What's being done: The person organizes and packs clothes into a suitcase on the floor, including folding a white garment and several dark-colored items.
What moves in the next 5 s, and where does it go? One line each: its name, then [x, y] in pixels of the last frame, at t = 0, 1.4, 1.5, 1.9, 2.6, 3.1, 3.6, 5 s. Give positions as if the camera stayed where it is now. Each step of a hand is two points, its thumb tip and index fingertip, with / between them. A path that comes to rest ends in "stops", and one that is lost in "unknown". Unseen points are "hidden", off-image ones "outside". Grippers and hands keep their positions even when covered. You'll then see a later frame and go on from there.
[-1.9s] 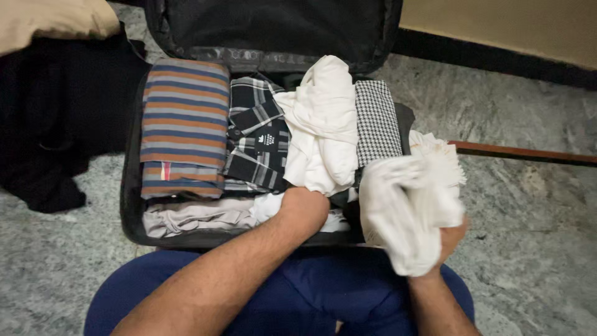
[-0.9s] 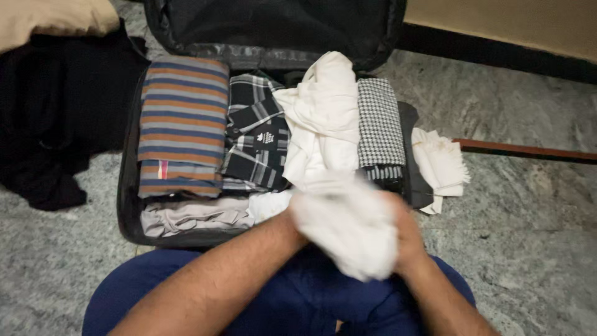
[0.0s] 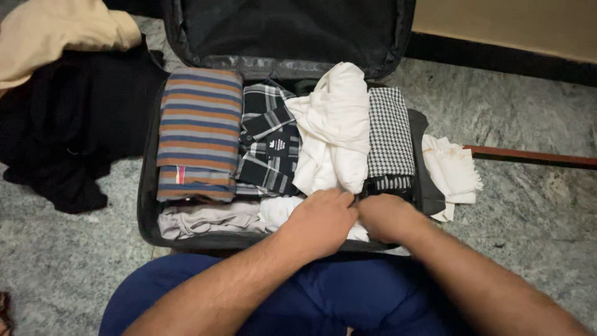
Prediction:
white folded garment: [359, 231] [354, 233] [355, 233] [352, 235] [342, 229] [328, 228] [328, 221] [324, 218]
left hand: [340, 224]/[344, 219] [347, 246]/[345, 231] [347, 242]/[340, 230] [342, 221]/[336, 217] [329, 238]/[322, 236] [335, 242]/[304, 245] [338, 231]/[313, 236] [322, 219]/[309, 216]
right hand: [367, 218]/[361, 217] [361, 233]/[365, 231] [366, 233]/[365, 229] [356, 230]/[355, 226] [354, 228]/[353, 223] [342, 225]/[333, 224] [331, 223]/[334, 222] [326, 208]/[327, 201]

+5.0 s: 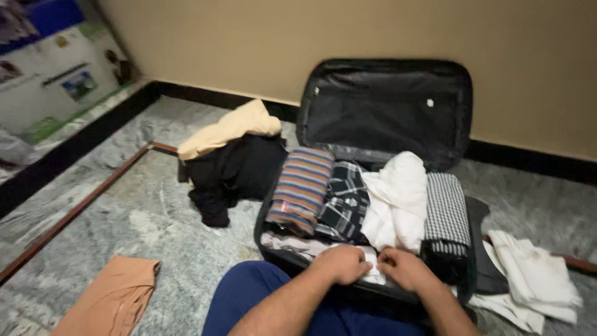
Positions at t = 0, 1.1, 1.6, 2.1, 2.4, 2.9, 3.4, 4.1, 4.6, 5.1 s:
white folded garment: [373, 271] [367, 261] [364, 267] [366, 266] [367, 265] [370, 260] [378, 268] [359, 255] [410, 274] [410, 274]
left hand: [368, 263]/[359, 263] [363, 263]/[348, 261] [363, 260]/[344, 262] [360, 257]/[345, 261] [362, 254]/[346, 256] [361, 253]/[344, 253] [359, 258]/[346, 258] [343, 255]/[336, 255] stops
right hand: [377, 265]/[379, 261] [370, 264]/[375, 264] [366, 267]/[372, 265] [368, 262]/[371, 263] [370, 260]/[373, 261] [374, 258]/[378, 260] [385, 265]/[386, 263] [361, 246]/[367, 244] [361, 244]/[368, 244] [360, 248]/[363, 243]

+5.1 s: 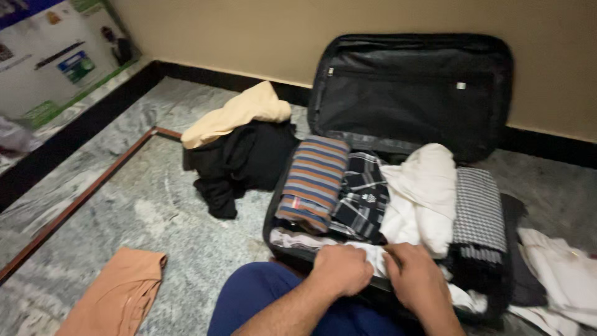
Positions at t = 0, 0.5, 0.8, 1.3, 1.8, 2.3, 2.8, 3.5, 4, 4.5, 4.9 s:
peach-orange T-shirt: [118, 295] [118, 295] [118, 295] [118, 295] [118, 295] [118, 295] [118, 295] [118, 295] [115, 287] [129, 287] [128, 286]
left hand: [368, 266]/[356, 265] [337, 250]/[334, 220] [323, 235]/[319, 208] [325, 238]/[324, 226] [329, 267]/[327, 255] [280, 286]/[269, 238] [137, 330]/[112, 287] outside/[53, 335] [111, 329]/[79, 303] [116, 326]/[93, 293] [121, 333]/[95, 294]
right hand: [384, 256]/[387, 250] [346, 252]/[344, 222] [324, 238]/[323, 211] [323, 244]/[326, 222] [342, 267]/[345, 250] [304, 281]/[317, 240] [162, 300]/[153, 254] [124, 328]/[103, 290] [116, 319]/[100, 289] [122, 325]/[99, 288] [120, 313]/[103, 289]

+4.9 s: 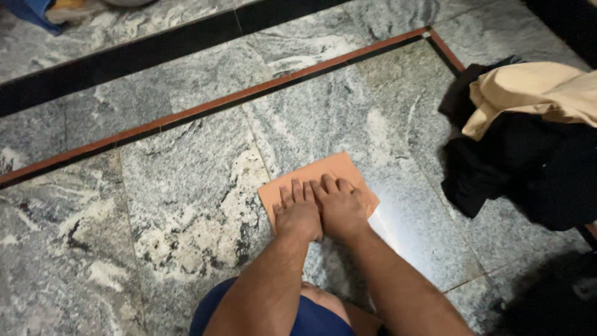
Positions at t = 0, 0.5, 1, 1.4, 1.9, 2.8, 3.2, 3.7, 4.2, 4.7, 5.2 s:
peach-orange T-shirt: [317, 187] [333, 195] [418, 250] outside outside outside outside outside outside outside outside
left hand: [313, 235]/[304, 182] [322, 201]/[324, 193] [380, 258]/[391, 240] outside outside outside outside outside outside outside outside
right hand: [317, 216]/[313, 183] [346, 210]/[340, 192] [442, 283]/[450, 251] outside outside outside outside outside outside outside outside

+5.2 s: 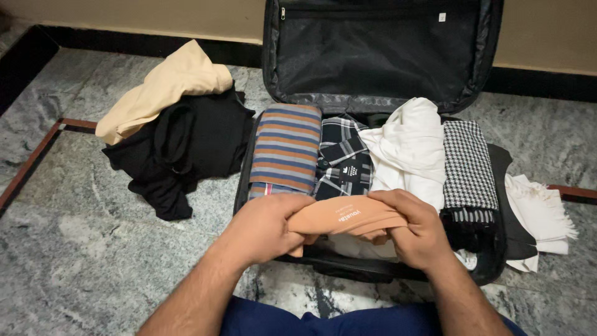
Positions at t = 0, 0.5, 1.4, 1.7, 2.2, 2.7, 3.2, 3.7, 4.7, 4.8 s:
peach-orange T-shirt: [343, 218] [343, 221] [306, 228] [304, 230] [313, 231] [313, 233] [319, 232] [302, 224] [308, 233] [308, 233]
left hand: [306, 236]/[315, 219] [296, 237]/[313, 221] [270, 211]/[272, 205] [265, 211]/[268, 208] [286, 233]/[292, 231] [301, 248]/[299, 248] [315, 245]/[298, 249] [336, 252]/[331, 250] [278, 233]/[280, 216] [275, 230]/[278, 215]
right hand: [389, 218]/[372, 195] [394, 220]/[379, 189] [340, 240]/[325, 217] [337, 246]/[324, 228] [334, 240]/[335, 241] [319, 265]/[332, 261] [325, 277]/[330, 249] [339, 271]/[344, 245] [340, 252]/[335, 247] [338, 249]/[334, 238]

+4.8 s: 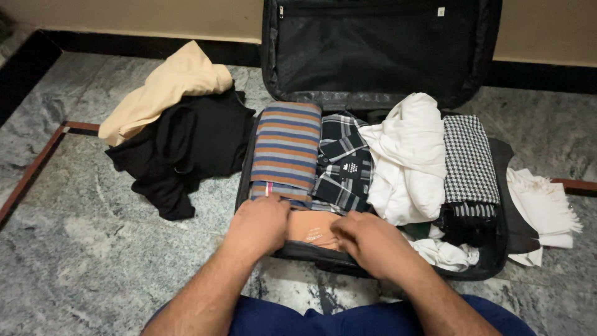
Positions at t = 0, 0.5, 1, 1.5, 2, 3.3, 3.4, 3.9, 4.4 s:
peach-orange T-shirt: [312, 230] [319, 229] [327, 192] [341, 180] [341, 199] [352, 230] [347, 226] [370, 223] [405, 213]
left hand: [279, 227]/[282, 212] [287, 235]/[293, 213] [288, 197]/[306, 181] [262, 164]/[300, 163] [296, 187]/[307, 172] [324, 224]/[310, 218] [319, 222]/[308, 212] [353, 238]/[373, 216] [349, 225]/[348, 198]
right hand: [341, 244]/[337, 234] [350, 219]/[348, 212] [390, 203]/[386, 167] [392, 196]/[387, 174] [383, 215]/[372, 185] [339, 251]/[341, 196] [346, 233]/[338, 198] [359, 240]/[362, 220] [379, 236]/[399, 210]

